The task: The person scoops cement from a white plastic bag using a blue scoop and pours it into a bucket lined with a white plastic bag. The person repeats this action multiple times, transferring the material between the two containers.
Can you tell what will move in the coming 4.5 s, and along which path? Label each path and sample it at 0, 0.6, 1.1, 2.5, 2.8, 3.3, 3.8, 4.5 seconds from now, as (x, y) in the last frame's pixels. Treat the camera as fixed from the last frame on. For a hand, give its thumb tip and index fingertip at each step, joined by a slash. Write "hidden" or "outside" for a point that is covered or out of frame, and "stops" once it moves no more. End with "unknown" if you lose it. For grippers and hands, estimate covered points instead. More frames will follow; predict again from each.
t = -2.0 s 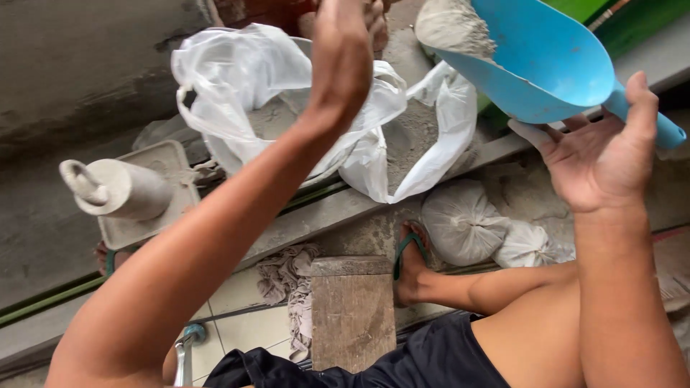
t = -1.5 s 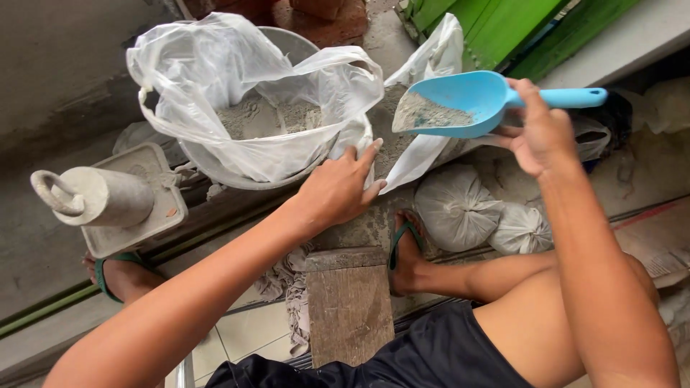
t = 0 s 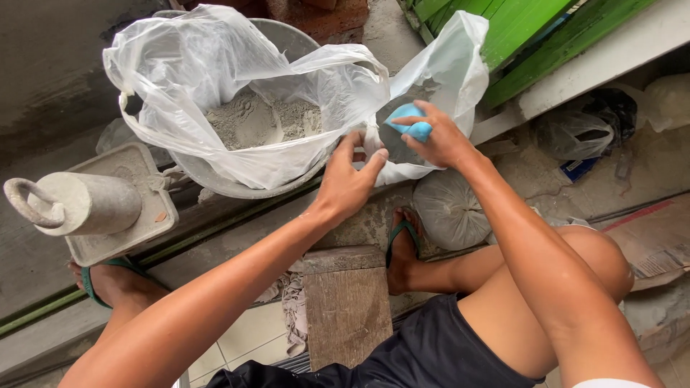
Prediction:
blue plastic scoop: (408, 121) (410, 114) (455, 77) (296, 100) (283, 110) (269, 115) (280, 112) (262, 128)
large white plastic bag of cement: (248, 102) (248, 102) (248, 102) (241, 118) (230, 142) (214, 119) (221, 123) (235, 122)
left hand: (386, 150)/(381, 146) (394, 157)/(385, 145) (400, 190)/(402, 173) (216, 113)/(143, 109) (180, 137)/(180, 152) (138, 70)/(148, 87) (188, 84)/(189, 97) (179, 104)/(189, 117)
right hand: (405, 138)/(394, 121) (415, 111)/(407, 91) (477, 49)/(475, 34) (285, 136)/(268, 98) (278, 141)/(263, 119) (274, 141)/(261, 122) (284, 106)/(284, 95) (271, 127)/(276, 122)

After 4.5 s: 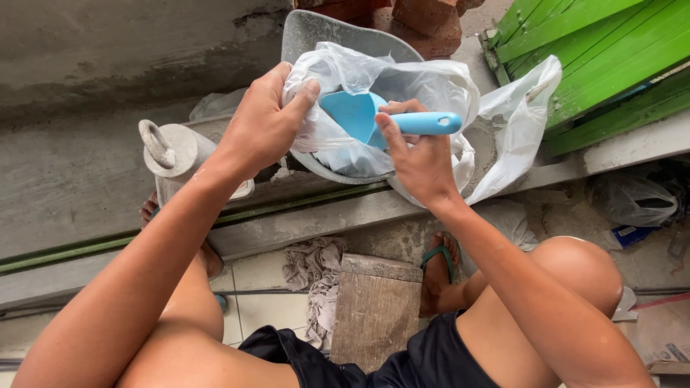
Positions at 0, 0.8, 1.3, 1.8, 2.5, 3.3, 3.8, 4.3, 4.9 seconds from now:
blue plastic scoop: (369, 117) (415, 85) (419, 86) (508, 65) (617, 143) (475, 151) (468, 153) (506, 123) (535, 123)
large white plastic bag of cement: (356, 106) (340, 107) stops
left hand: (318, 81)/(316, 95) (287, 64)/(280, 87) (280, 55)/(286, 67) (313, 25)/outside (457, 194)/(505, 161) (430, 168)/(442, 169) (434, 174)/(446, 174) (435, 176)/(445, 175) (431, 185)/(434, 181)
right hand: (380, 118)/(380, 115) (484, 77)/(458, 70) (510, 76)/(470, 73) (650, 77)/(580, 66) outside/(677, 138) (471, 166)/(463, 148) (471, 153)/(463, 137) (503, 137)/(493, 119) (528, 130)/(527, 113)

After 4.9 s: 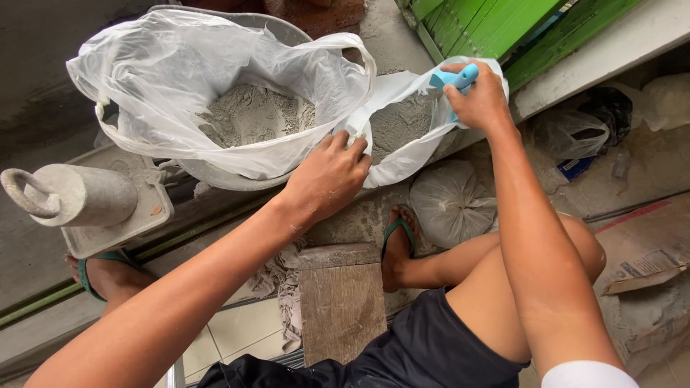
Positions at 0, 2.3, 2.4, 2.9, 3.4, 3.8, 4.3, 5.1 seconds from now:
blue plastic scoop: (453, 79) (272, 84) (269, 83) (257, 78) (258, 77) (255, 76) (258, 81) (247, 134)
large white plastic bag of cement: (229, 99) (229, 99) (229, 99) (229, 99) (229, 99) (229, 99) (229, 99) (253, 102)
small white plastic bag of cement: (410, 121) (383, 131) stops
left hand: (355, 166)/(359, 161) (52, 244)/(47, 262) (49, 249)/(51, 253) (99, 220)/(56, 252) (78, 225)/(50, 262) (62, 232)/(54, 261) (105, 128)/(62, 72) (251, 78)/(229, 4)
right hand: (447, 87)/(443, 69) (287, 115)/(258, 83) (282, 113)/(253, 84) (265, 106)/(238, 76) (267, 104)/(241, 70) (266, 106)/(240, 71) (273, 109)/(247, 80) (262, 167)/(225, 154)

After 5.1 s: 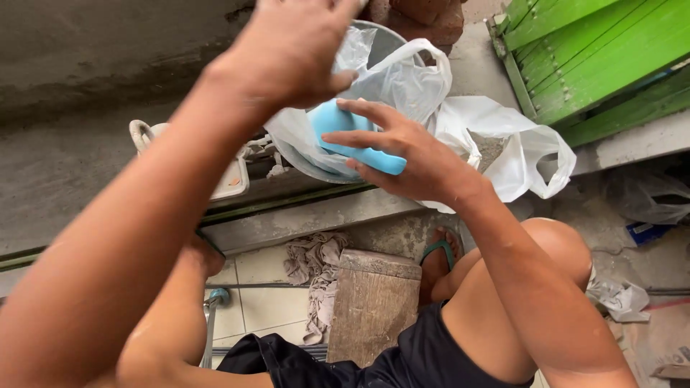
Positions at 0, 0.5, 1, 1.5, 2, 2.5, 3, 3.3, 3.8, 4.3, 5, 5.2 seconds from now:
blue plastic scoop: (347, 131) (365, 108) (370, 92) (358, 93) (345, 115) (363, 97) (405, 72) (415, 68) (507, 70) outside (482, 165) (478, 156)
large white plastic bag of cement: (350, 102) (334, 102) (334, 92) (326, 104) (319, 110) (327, 107) (323, 103) (326, 99) (340, 101) stops
left hand: (355, 81)/(354, 13) outside/(341, 4) (294, 117)/(267, 128) (295, 132)/(305, 98) (286, 154)/(300, 134) (290, 130)/(296, 101) (265, 111)/(277, 106) (259, 100)/(255, 110) (244, 13)/outside (465, 169)/(522, 133) (465, 149)/(478, 130) (449, 145)/(465, 127)
right hand: (351, 163)/(325, 145) (374, 136)/(359, 99) (368, 120)/(358, 95) (363, 106)/(354, 82) (370, 104)/(361, 95) (408, 80)/(395, 77) (490, 60)/(456, 52) (516, 62)/(474, 56) (666, 91)/(563, 65) outside (471, 176)/(472, 145) (474, 164)/(475, 136)

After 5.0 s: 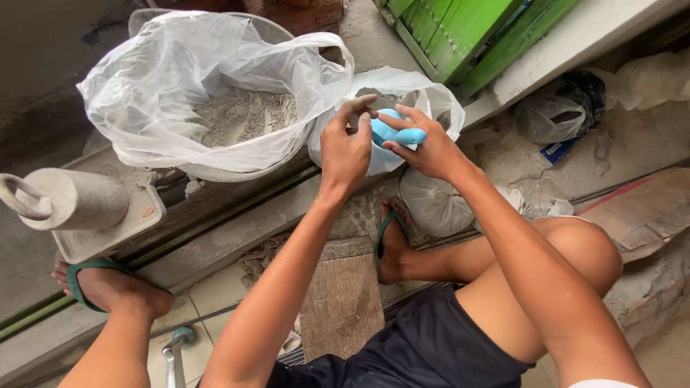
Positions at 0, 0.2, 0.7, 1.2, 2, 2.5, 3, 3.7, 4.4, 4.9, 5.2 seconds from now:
blue plastic scoop: (392, 129) (388, 121) (414, 66) (387, 93) (381, 113) (419, 73) outside (231, 99) (255, 93) (253, 93) (252, 87)
large white plastic bag of cement: (218, 99) (218, 99) (218, 99) (218, 99) (218, 99) (218, 99) (218, 99) (204, 100) (210, 114) (206, 103) (207, 99)
small white plastic bag of cement: (390, 113) (378, 110) (384, 101) (376, 108) (373, 110) (371, 129) stops
left hand: (365, 117)/(373, 96) (349, 117)/(359, 96) (343, 116)/(350, 98) (364, 137)/(374, 113) (355, 129)/(364, 102) (394, 168)/(390, 142) (269, 72)/outside (150, 24)/(148, 49) (168, 51)/(172, 76) (134, 1)/(154, 35) outside/(144, 32)
right hand: (386, 142)/(378, 113) (387, 130)/(380, 104) (409, 90)/(400, 71) (382, 113)/(373, 97) (379, 126)/(372, 110) (435, 40)/(429, 44) outside (247, 137)/(212, 108) (263, 127)/(233, 101) (265, 127)/(234, 109) (257, 118)/(229, 98)

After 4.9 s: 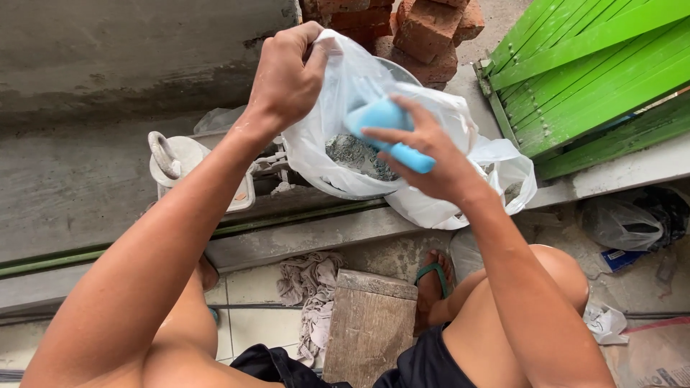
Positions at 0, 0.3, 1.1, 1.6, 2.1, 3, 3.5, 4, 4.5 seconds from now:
blue plastic scoop: (385, 127) (391, 124) (400, 122) (375, 135) (375, 130) (418, 112) (480, 90) (646, 167) (580, 179)
large white plastic bag of cement: (356, 127) (358, 124) (359, 125) (361, 122) (362, 116) (352, 123) (358, 120) (342, 109) (342, 109)
left hand: (330, 36)/(331, 63) (331, 33)/(325, 60) (333, 36)/(345, 53) (344, 39)/(342, 71) (338, 61)/(339, 57) (327, 39)/(302, 56) (313, 38)/(306, 66) (499, 122)/(541, 104) (465, 178)/(471, 146)
right hand: (382, 158)/(364, 136) (383, 149)/(368, 127) (386, 142)/(379, 118) (372, 141)/(372, 112) (394, 124)/(396, 105) (479, 122)/(456, 117) (559, 123)/(524, 108) outside/(683, 184) (653, 183)/(619, 193)

